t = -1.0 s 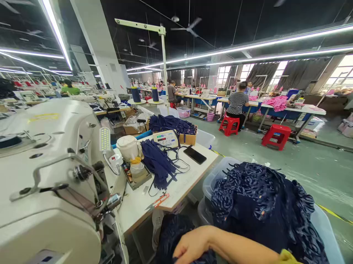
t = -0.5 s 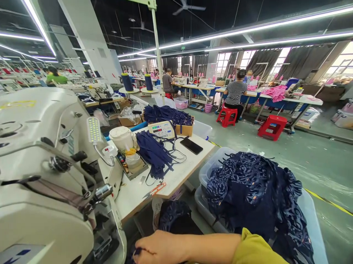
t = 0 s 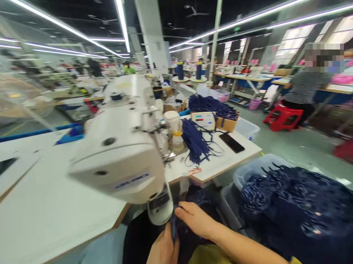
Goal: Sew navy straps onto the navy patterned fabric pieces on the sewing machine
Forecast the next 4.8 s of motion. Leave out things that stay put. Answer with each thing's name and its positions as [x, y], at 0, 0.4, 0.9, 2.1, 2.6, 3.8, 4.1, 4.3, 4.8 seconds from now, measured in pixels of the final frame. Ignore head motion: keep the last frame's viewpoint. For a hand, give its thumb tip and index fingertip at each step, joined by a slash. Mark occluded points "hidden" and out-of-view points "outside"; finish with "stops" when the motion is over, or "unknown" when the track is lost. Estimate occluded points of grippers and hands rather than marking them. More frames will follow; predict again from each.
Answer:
navy patterned fabric piece: [183, 236] [178, 235] [171, 231] [176, 221] [173, 220] [174, 224] [175, 221] stops
left hand: [169, 237]/[176, 225] [188, 263]/[173, 220] [155, 231]/[166, 213] [155, 225]/[161, 204] [152, 225]/[156, 206] [162, 230]/[164, 208] [163, 228]/[162, 206] stops
right hand: [174, 211]/[178, 222] [175, 247]/[178, 255] [164, 202]/[166, 204] [164, 188]/[165, 191] [164, 190]/[166, 196] [166, 192]/[172, 193] stops

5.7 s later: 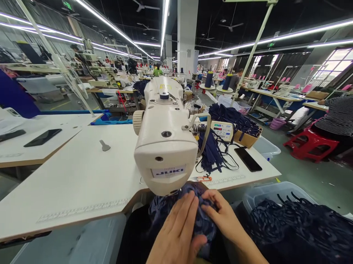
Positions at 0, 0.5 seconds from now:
navy patterned fabric piece: [197, 216] [184, 239]
left hand: [199, 232]/[196, 203] [175, 215]/[179, 218]
right hand: [203, 208]/[202, 202] [216, 162]/[217, 163]

